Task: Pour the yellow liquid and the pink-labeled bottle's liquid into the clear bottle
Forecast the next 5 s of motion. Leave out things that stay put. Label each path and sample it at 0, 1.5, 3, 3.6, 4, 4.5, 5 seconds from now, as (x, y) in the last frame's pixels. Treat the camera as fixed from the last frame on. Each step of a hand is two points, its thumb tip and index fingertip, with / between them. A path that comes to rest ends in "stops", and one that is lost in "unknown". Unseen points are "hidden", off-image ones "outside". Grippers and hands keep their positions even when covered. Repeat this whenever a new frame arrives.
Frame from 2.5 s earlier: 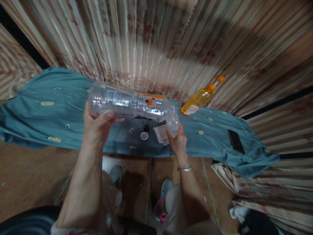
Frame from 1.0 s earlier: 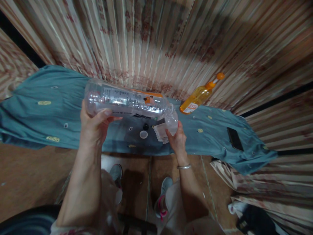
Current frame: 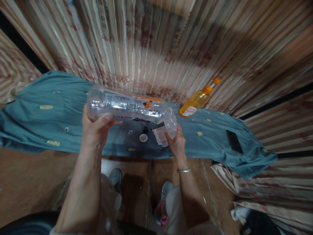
left hand: (114, 116)/(99, 102) (113, 116)/(98, 100) (114, 115)/(97, 100) (115, 115)/(100, 100) (117, 114)/(102, 95) stops

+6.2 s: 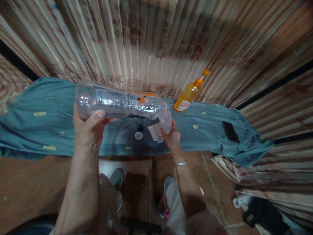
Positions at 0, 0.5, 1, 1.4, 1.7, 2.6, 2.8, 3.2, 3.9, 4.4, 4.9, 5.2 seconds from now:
left hand: (107, 114)/(87, 92) (107, 113)/(90, 97) (108, 113)/(91, 94) (109, 112)/(91, 96) (110, 112)/(92, 97) (109, 113)/(90, 97) (109, 112)/(89, 97) (109, 112)/(90, 96) (111, 111)/(91, 96) (111, 111)/(91, 95) (110, 111)/(91, 94) (111, 111)/(90, 93)

